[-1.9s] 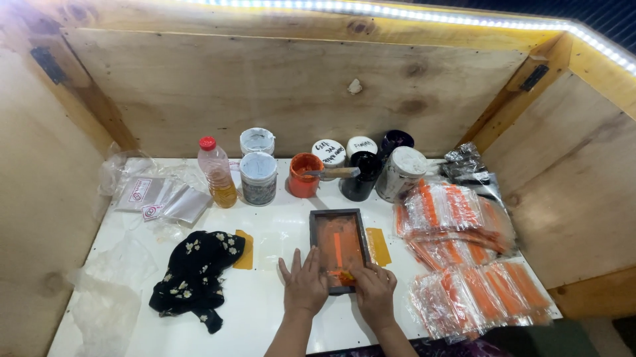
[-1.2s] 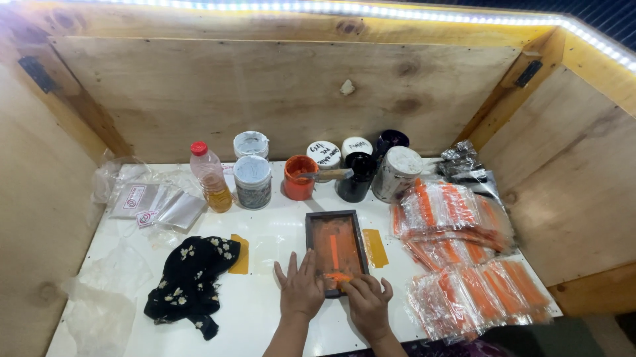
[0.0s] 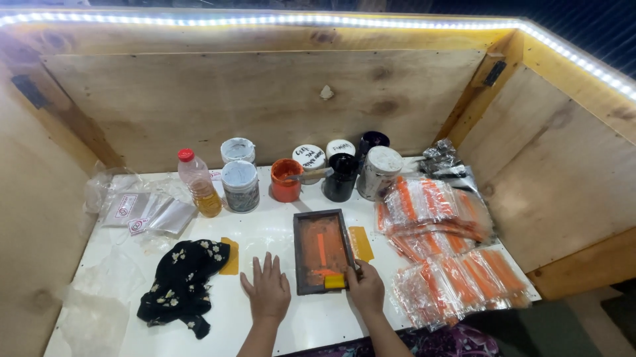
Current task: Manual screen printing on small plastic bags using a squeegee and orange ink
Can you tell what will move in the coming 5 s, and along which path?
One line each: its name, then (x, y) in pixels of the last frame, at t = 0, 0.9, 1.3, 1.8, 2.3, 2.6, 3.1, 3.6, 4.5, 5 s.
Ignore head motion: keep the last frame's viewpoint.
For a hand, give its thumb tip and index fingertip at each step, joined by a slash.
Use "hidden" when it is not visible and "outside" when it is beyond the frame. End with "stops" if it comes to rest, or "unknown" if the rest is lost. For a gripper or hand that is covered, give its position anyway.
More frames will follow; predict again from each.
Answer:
dark wooden screen printing frame: (324, 251) (325, 250) (332, 243) (365, 232) (298, 250) (291, 248) (292, 249) (286, 249) (295, 253) (295, 253)
yellow squeegee: (334, 282) (340, 280) (345, 275) (375, 267) (312, 282) (303, 281) (305, 280) (296, 282) (306, 283) (306, 283)
left hand: (282, 275)/(277, 258) (292, 277)/(291, 261) (291, 277)/(290, 260) (288, 278)/(283, 258) (277, 287)/(270, 273) (275, 285)/(262, 274) (276, 282)/(263, 271) (266, 282)/(255, 273) (275, 282)/(266, 273) (277, 283)/(264, 271)
right hand: (350, 269)/(352, 264) (354, 266)/(352, 277) (359, 263)/(357, 266) (390, 257)/(386, 259) (327, 264)/(325, 263) (317, 266)/(319, 256) (319, 266)/(319, 264) (312, 271)/(316, 260) (323, 270)/(322, 264) (320, 270)/(324, 262)

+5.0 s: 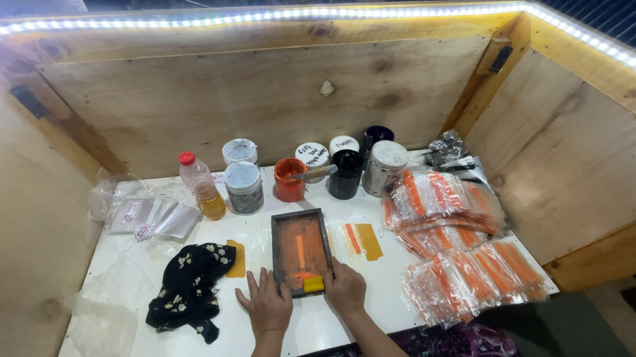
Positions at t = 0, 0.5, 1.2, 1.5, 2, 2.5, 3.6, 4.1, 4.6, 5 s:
yellow squeegee: (313, 284) (313, 284) (312, 264) (307, 275) (300, 228) (294, 242) (295, 233) (299, 262) (303, 275) (314, 258)
left hand: (284, 284)/(271, 273) (292, 288)/(281, 269) (295, 284)/(282, 269) (299, 288)/(282, 268) (299, 289)/(282, 268) (297, 288)/(282, 269) (298, 289)/(282, 268) (303, 288)/(281, 268) stops
right hand: (328, 270)/(331, 261) (326, 274)/(329, 262) (313, 263)/(311, 262) (310, 278)/(311, 281) (302, 229)/(300, 225) (302, 263)/(294, 248) (304, 243)/(298, 241) (306, 274)/(301, 266) (312, 285)/(309, 280) (318, 256)/(316, 248)

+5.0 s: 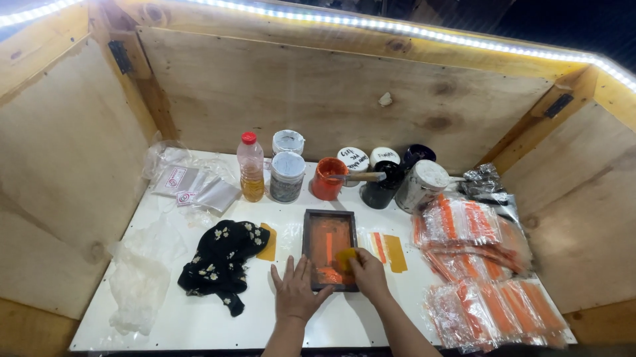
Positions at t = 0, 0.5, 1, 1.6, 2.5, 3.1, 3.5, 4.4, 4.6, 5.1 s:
yellow squeegee: (345, 259) (336, 222) (328, 228) (327, 259) (325, 229) (322, 265) (323, 275) (331, 282) stops
left hand: (334, 286)/(309, 260) (333, 285)/(309, 260) (333, 286)/(311, 262) (333, 286)/(309, 261) (334, 287)/(310, 262) (330, 288)/(309, 261) (333, 291)/(309, 260) (291, 270)/(285, 251) (298, 274)/(299, 253) (298, 273)/(298, 255)
right hand: (352, 257)/(349, 250) (341, 222)/(338, 219) (328, 232)/(323, 228) (335, 273)/(329, 260) (332, 237)/(325, 233) (330, 284)/(329, 270) (329, 284)/(329, 280) (359, 273)/(365, 264) (357, 274)/(366, 263) (357, 268)/(359, 264)

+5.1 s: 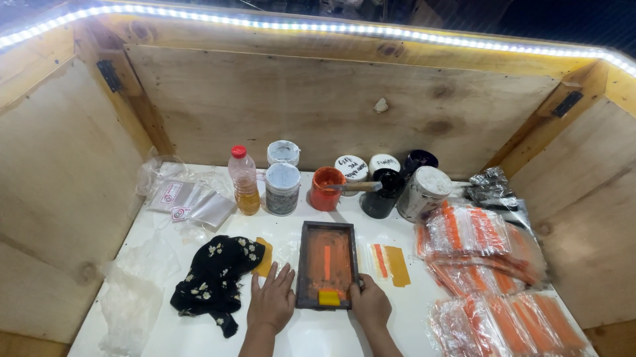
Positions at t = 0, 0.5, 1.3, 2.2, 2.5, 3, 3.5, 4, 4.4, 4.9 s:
dark wooden screen printing frame: (327, 264) (330, 264) (376, 271) (302, 262) (295, 265) (299, 261) stops
yellow squeegee: (329, 297) (335, 297) (376, 307) (304, 296) (296, 299) (300, 294) (303, 289) stops
black floral cloth: (215, 280) (215, 280) (213, 277) (213, 275) (213, 275) (213, 275) (226, 291) (250, 319) (260, 328) (267, 316)
left hand: (292, 290)/(293, 270) (292, 289)/(293, 270) (263, 273)/(241, 261) (229, 277)/(228, 273) (222, 278)/(222, 276) (224, 278)/(223, 276) (242, 299)/(248, 296) (303, 323)/(303, 336) (302, 307)/(299, 321) (309, 305)/(306, 318)
right hand: (355, 283)/(358, 278) (359, 284)/(361, 279) (405, 300)/(405, 292) (331, 281)/(330, 275) (322, 281)/(322, 275) (326, 279)/(325, 278) (311, 287)/(313, 275) (296, 305)/(284, 310) (304, 298)/(310, 318) (306, 304)/(310, 316)

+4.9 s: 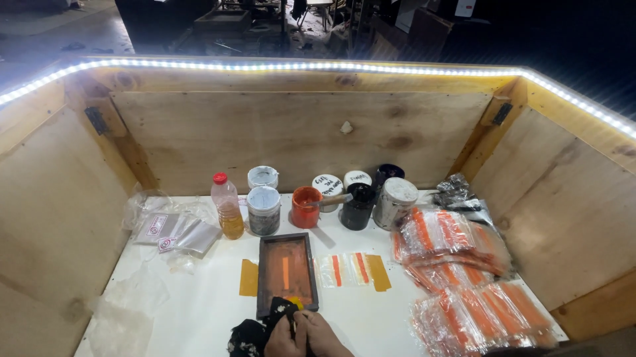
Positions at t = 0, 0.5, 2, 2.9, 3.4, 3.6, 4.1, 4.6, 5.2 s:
yellow squeegee: (295, 302) (295, 302) (295, 302) (287, 305) (282, 307) (281, 307) (283, 305) stops
black floral cloth: (258, 330) (259, 327) (206, 301) (206, 301) (206, 301) (206, 301) (206, 301) (206, 301) (201, 306)
left hand: (298, 315)/(297, 329) (287, 314)/(290, 325) (273, 296)/(258, 281) (268, 282)/(257, 275) (262, 281)/(258, 278) (261, 281)/(254, 274) (262, 278)/(257, 273) (265, 278)/(261, 278) (241, 273)/(231, 274)
right hand: (295, 316)/(300, 326) (291, 322)/(288, 326) (371, 288)/(370, 280) (371, 294)/(361, 282) (373, 295)/(364, 281) (373, 294)/(363, 281) (373, 295)/(364, 281) (373, 294)/(364, 281) (369, 292)/(369, 275)

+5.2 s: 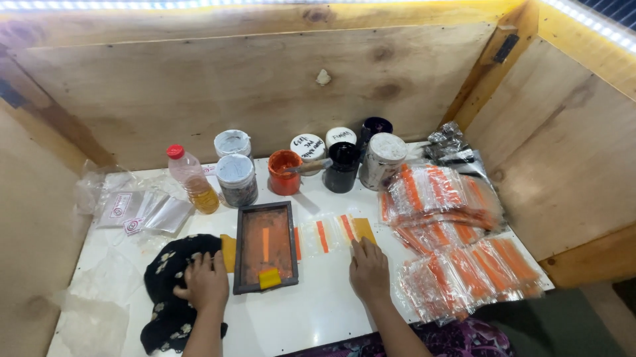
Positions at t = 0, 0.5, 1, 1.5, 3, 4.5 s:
yellow squeegee: (269, 279) (269, 279) (269, 279) (271, 279) (264, 266) (265, 249)
black floral cloth: (177, 292) (158, 307) stops
left hand: (217, 253)/(208, 253) (245, 259)/(235, 243) (241, 255)/(239, 256) (241, 256)/(241, 263) (241, 258)/(240, 241) (243, 258)/(241, 241)
right hand: (355, 260)/(355, 243) (306, 273)/(304, 260) (308, 273)/(304, 258) (311, 276)/(306, 278) (272, 279)/(267, 271) (277, 262)/(273, 260)

